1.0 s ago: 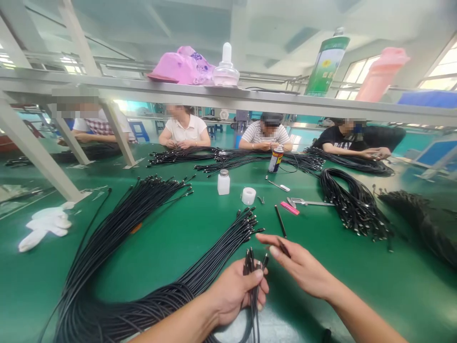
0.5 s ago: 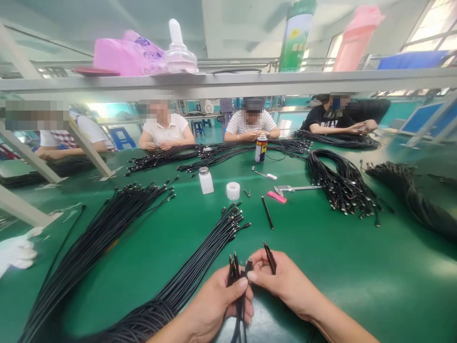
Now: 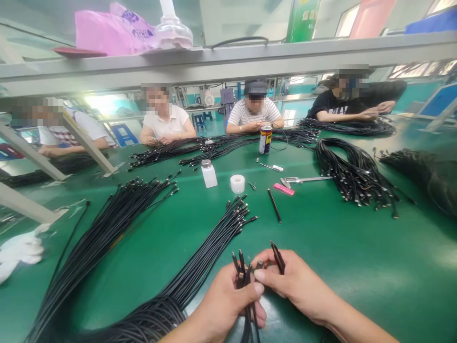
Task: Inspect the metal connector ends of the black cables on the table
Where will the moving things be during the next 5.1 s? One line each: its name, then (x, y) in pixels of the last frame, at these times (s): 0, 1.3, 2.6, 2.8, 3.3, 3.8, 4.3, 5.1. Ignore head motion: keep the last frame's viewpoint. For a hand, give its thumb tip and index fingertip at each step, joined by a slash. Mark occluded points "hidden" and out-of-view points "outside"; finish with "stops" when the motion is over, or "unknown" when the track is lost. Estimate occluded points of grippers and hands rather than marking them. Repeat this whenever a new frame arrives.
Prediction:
left hand: (266, 280)/(262, 280) (261, 276)/(254, 263) (265, 283)/(258, 271) (265, 284)/(253, 271) (258, 276)/(250, 268) (270, 296)/(254, 275) (271, 299)/(256, 277) (262, 288)/(257, 275)
right hand: (253, 272)/(254, 275) (257, 273)/(256, 268) (253, 277)/(263, 272) (253, 275)/(260, 273) (256, 272)/(261, 273) (256, 275)/(258, 276) (254, 276)/(266, 279) (255, 270)/(267, 275)

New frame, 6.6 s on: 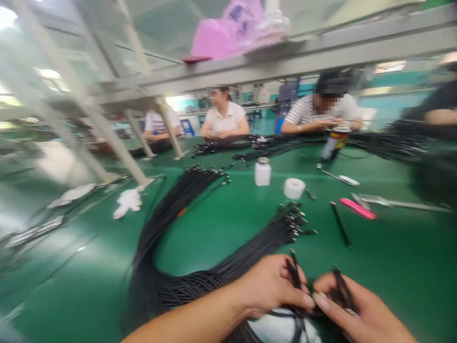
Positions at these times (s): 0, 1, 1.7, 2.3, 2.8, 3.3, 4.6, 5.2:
slim black hand tool: (343, 290) (369, 331) (363, 279) (353, 284) (349, 290) (356, 288) (354, 292) outside
small bunch of black cables: (298, 300) (304, 293) (322, 322) (320, 322) (315, 325) (316, 318) outside hidden
small bunch of black cables: hidden hidden hidden hidden hidden hidden (266, 235) (273, 223)
left hand: (328, 319)/(304, 291) (311, 269)/(297, 263) (332, 301)/(313, 294) (333, 301)/(316, 294) (340, 313)/(318, 295) (328, 299)/(303, 285) (268, 250)/(272, 238) (261, 234)/(263, 234)
right hand: (313, 302)/(315, 308) outside (329, 283)/(336, 285) (323, 292)/(335, 295) (320, 294)/(324, 296) (325, 287)/(332, 291) (337, 292)/(322, 282) outside

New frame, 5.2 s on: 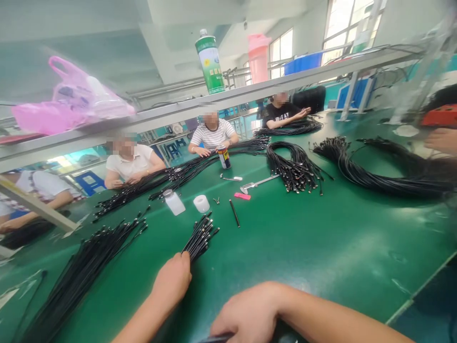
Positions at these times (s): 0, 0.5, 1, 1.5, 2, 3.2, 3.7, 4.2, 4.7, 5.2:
slim black hand tool: (218, 338) (215, 308) (244, 252) (234, 241) (234, 242) (238, 244) (235, 248) (227, 263) (235, 269) (235, 256)
small bunch of black cables: (191, 250) (190, 251) (193, 275) (224, 284) (215, 276) (191, 279) (177, 252) (209, 282) (210, 299) (206, 292)
left hand: (181, 268)/(187, 265) (182, 266)/(186, 266) (209, 277)/(205, 276) (233, 295)/(232, 292) (228, 274)/(221, 284) (203, 271)/(207, 255) unknown
right hand: outside (217, 329)/(212, 338) (229, 235)/(228, 238) (222, 242)/(223, 251) (223, 242)/(227, 252) (223, 250)/(225, 252) (224, 276)/(223, 276) (221, 272)/(216, 272) (225, 273)/(208, 259) (214, 263)/(215, 265)

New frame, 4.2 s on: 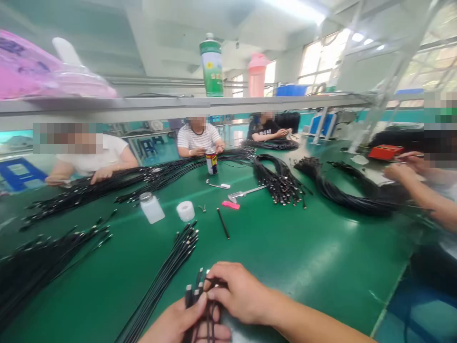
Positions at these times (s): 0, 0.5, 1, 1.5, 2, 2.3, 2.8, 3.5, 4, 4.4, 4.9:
slim black hand tool: (220, 283) (230, 291) (231, 275) (231, 275) (230, 276) (230, 280) (231, 276) (243, 261) hidden hidden hidden
small bunch of black cables: (199, 310) (200, 334) (195, 325) (195, 323) (195, 321) (199, 324) (200, 317) (194, 314) (190, 298) (189, 299) (188, 301)
left hand: (212, 294)/(215, 312) (217, 306)/(217, 324) (212, 298)/(214, 295) (213, 298)/(211, 293) (212, 299)/(211, 295) (220, 307)/(217, 298) (215, 299)/(214, 296) (210, 290)/(202, 292) (203, 281)/(201, 285) unknown
right hand: (213, 295)/(207, 296) (218, 296)/(197, 280) (207, 285)/(205, 287) (205, 293)/(214, 295) (203, 299)/(214, 296) (202, 303)/(213, 298) (205, 298)/(213, 295) (224, 270)/(230, 279) outside unknown

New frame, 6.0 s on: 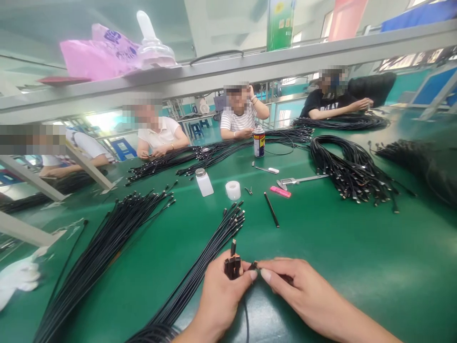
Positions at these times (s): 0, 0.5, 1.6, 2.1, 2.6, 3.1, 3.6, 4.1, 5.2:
slim black hand tool: (286, 278) (286, 280) (286, 280) (285, 281) (286, 281) (286, 274) (288, 274) (287, 275) (289, 263)
left hand: (258, 272)/(244, 274) (258, 272)/(246, 276) (257, 272)/(245, 278) (257, 272)/(245, 278) (258, 272)/(247, 277) (257, 269)/(247, 271) (258, 270)/(249, 270) (259, 273)/(250, 274) (259, 266)/(253, 268)
right hand: (261, 271)/(242, 270) (261, 272)/(244, 275) (262, 271)/(252, 289) (261, 272)/(259, 296) (262, 271)/(250, 286) (264, 266)/(253, 277) (265, 267)/(250, 271) (263, 269)/(255, 285) (268, 255)/(264, 267)

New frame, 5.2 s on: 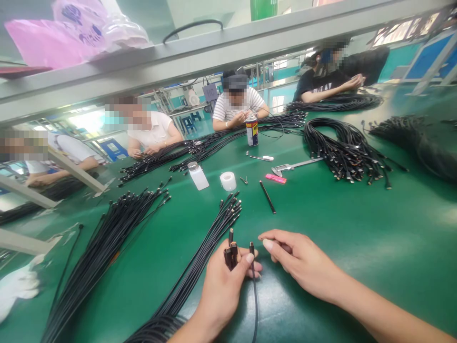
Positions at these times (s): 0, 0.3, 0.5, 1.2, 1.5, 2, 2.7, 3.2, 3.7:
slim black hand tool: (284, 247) (283, 248) (278, 256) (287, 247) (285, 251) (286, 242) (294, 239) (301, 327) (281, 267)
small bunch of black cables: (233, 260) (234, 260) (240, 263) (241, 267) (245, 268) (243, 268) (242, 260) (233, 263) (231, 261)
left hand: (255, 253)/(250, 255) (256, 254)/(251, 259) (264, 261)/(256, 264) (259, 258)/(253, 258) (270, 272)/(255, 265) (257, 254)/(254, 259) (260, 268)/(252, 254) (247, 259)/(242, 252) (253, 260)/(239, 250)
right hand: (264, 241)/(261, 253) (263, 244)/(262, 257) (260, 257)/(259, 261) (266, 250)/(259, 241) (262, 259)/(269, 263) (268, 240)/(269, 246) (274, 241)/(267, 236) (304, 336)/outside (264, 275)/(275, 285)

